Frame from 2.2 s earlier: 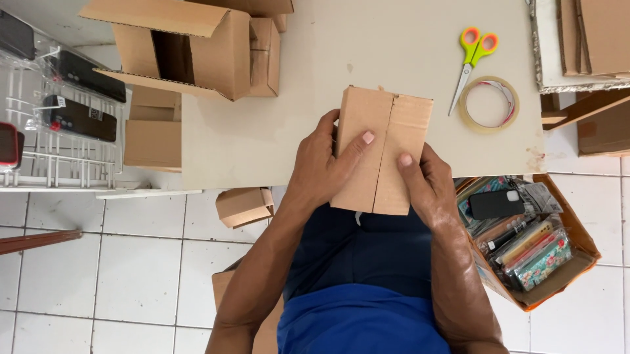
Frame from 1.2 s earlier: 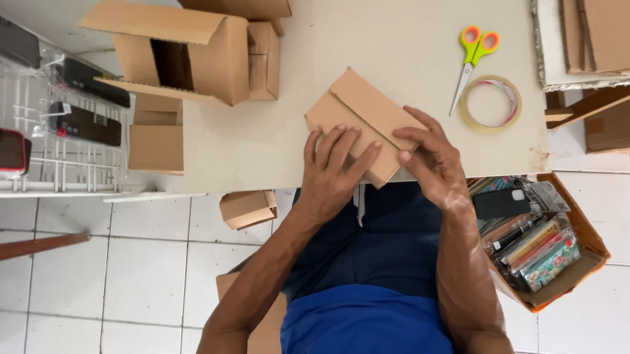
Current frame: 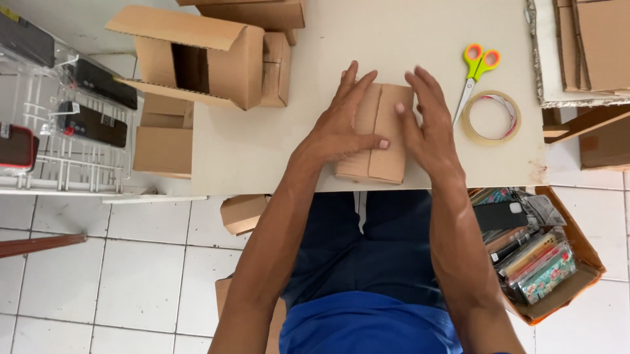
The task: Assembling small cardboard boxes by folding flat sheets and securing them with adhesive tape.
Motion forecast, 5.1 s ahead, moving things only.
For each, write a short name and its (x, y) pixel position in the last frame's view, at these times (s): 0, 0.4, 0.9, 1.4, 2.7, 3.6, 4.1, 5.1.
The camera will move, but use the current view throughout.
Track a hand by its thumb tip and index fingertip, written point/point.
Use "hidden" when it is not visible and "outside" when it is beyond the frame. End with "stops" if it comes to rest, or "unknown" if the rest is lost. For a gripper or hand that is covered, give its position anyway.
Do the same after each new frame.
small brown cardboard box: (376, 134) (375, 128) (377, 130) (356, 109) (365, 94) stops
roll of clear adhesive tape: (491, 118) (491, 118) (491, 118) (503, 117) (450, 134) (446, 133) (438, 137) (420, 142)
left hand: (389, 146)/(374, 73) (398, 168)/(371, 132) (385, 161)/(382, 130) (354, 153)/(366, 107) (405, 90)/(412, 85) (405, 103)/(426, 100) (404, 106)/(425, 102) (420, 117)/(425, 100)
right hand: (401, 104)/(407, 75) (388, 96)/(391, 69) (394, 101)/(390, 83) (469, 119)/(478, 102) (490, 155)/(471, 150) (485, 145)/(458, 133) (473, 147)/(449, 133) (443, 176)/(436, 154)

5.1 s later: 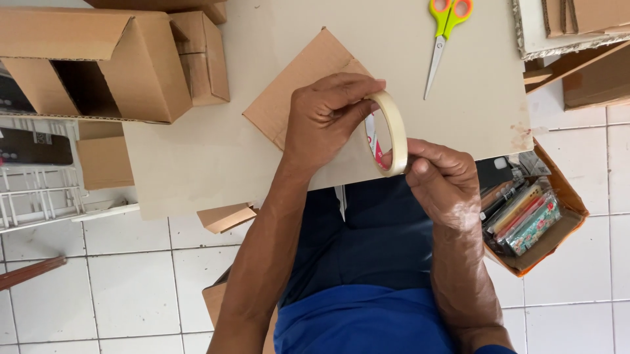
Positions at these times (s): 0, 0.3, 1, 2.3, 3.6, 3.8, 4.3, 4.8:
roll of clear adhesive tape: (385, 134) (386, 136) (380, 134) (394, 135) (401, 132) (402, 133) (412, 137) (411, 149)
left hand: (380, 103)/(383, 83) (382, 103)/(384, 84) (384, 110)/(388, 86) (382, 106)/(387, 88) (386, 102)/(387, 85) (384, 102)/(387, 86) (387, 111)/(394, 94) (388, 120)/(397, 108)
right hand: (416, 165)/(406, 142) (411, 168)/(404, 143) (384, 176)/(390, 158) (390, 187)/(401, 162) (409, 177)/(417, 156) (409, 174)/(423, 154) (423, 163)/(449, 155) (428, 170)/(444, 160)

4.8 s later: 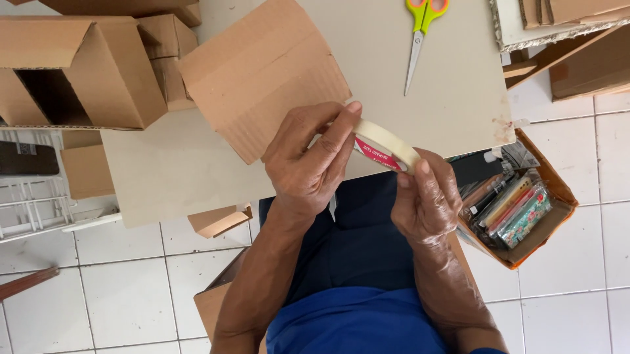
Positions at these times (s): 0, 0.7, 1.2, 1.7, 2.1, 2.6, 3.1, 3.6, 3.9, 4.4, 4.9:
roll of clear adhesive tape: (383, 147) (370, 155) (381, 176) (384, 175) (370, 188) (366, 194) (399, 208) (382, 216) (368, 221) (355, 242) (351, 235)
left hand: (356, 119)/(361, 106) (349, 134)/(363, 122) (359, 145)/(363, 149) (359, 171)/(367, 159) (347, 176)/(353, 156) (358, 194)/(355, 180) (380, 224)/(367, 211) (369, 233)/(371, 225) (355, 236)/(350, 229) (340, 251)/(340, 248) (347, 242)/(349, 230)
right hand: (405, 167)/(418, 157) (383, 170)/(406, 155) (408, 184)/(425, 186) (405, 187)/(426, 182) (407, 185)/(415, 188) (396, 217)/(405, 189) (437, 213)/(442, 203) (400, 219)/(405, 208) (396, 223)/(400, 215) (384, 248)/(381, 244) (365, 248)/(367, 234)

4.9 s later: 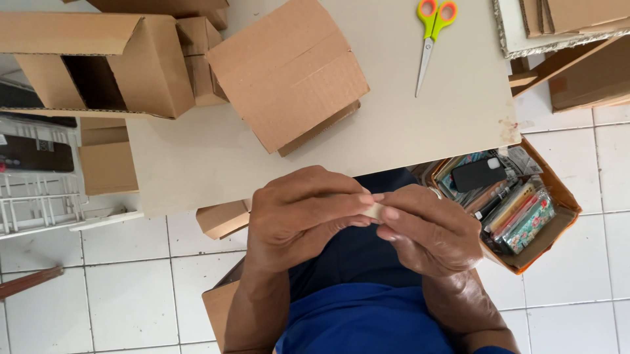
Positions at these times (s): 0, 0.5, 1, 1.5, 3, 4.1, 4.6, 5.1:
roll of clear adhesive tape: (370, 211) (353, 204) (348, 197) (352, 205) (375, 192) (360, 196) (356, 212) (350, 212)
left hand: (368, 215)/(371, 202) (348, 203)/(345, 181) (325, 186)/(323, 170) (352, 201)/(348, 187) (383, 224)/(392, 214) (312, 181)/(334, 181) (347, 202)/(361, 195) (349, 212)/(356, 205)
right hand: (381, 228)/(384, 212) (392, 220)/(390, 202) (373, 219)/(381, 196) (379, 218)/(377, 202) (410, 203)/(409, 190) (394, 211)/(407, 196) (377, 230)/(390, 210) (367, 224)/(380, 215)

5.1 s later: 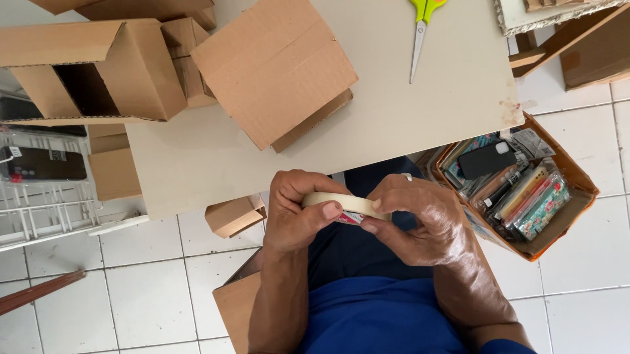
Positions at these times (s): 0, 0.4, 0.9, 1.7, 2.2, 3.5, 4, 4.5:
roll of clear adhesive tape: (345, 208) (343, 207) (347, 210) (355, 211) stops
left hand: (343, 209)/(351, 201) (345, 205)/(352, 198) (344, 210)/(352, 201) (346, 206)/(358, 200) (346, 206)/(359, 201) (338, 189)/(356, 189) stops
right hand: (362, 219)/(374, 211) (360, 214)/(366, 210) (362, 219)/(383, 227) (364, 217)/(377, 213) (362, 216)/(375, 210) (372, 238)/(378, 162) (378, 207)/(371, 199) (372, 194)/(367, 194)

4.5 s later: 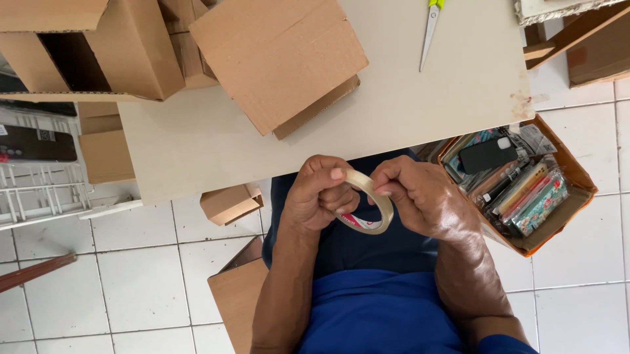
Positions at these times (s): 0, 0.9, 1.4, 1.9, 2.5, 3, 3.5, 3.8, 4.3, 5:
roll of clear adhesive tape: (362, 202) (375, 188) (368, 198) (367, 201) (369, 199) stops
left hand: (343, 175)/(362, 178) (406, 209)/(385, 150) (402, 212)/(389, 167) (404, 214)/(389, 173) (407, 210)/(389, 166) (406, 218)/(391, 167) (413, 211)/(395, 165) (409, 213)/(394, 166) (406, 215)/(390, 167) (401, 216)/(391, 164)
right hand: (378, 183)/(373, 183) (397, 154)/(398, 159) (401, 164)/(379, 159) (384, 171)/(384, 156) (378, 159)/(379, 161) (403, 155)/(388, 154) (385, 159)/(387, 160) (389, 159)/(389, 164) (394, 157)/(393, 164) (402, 147)/(413, 147)

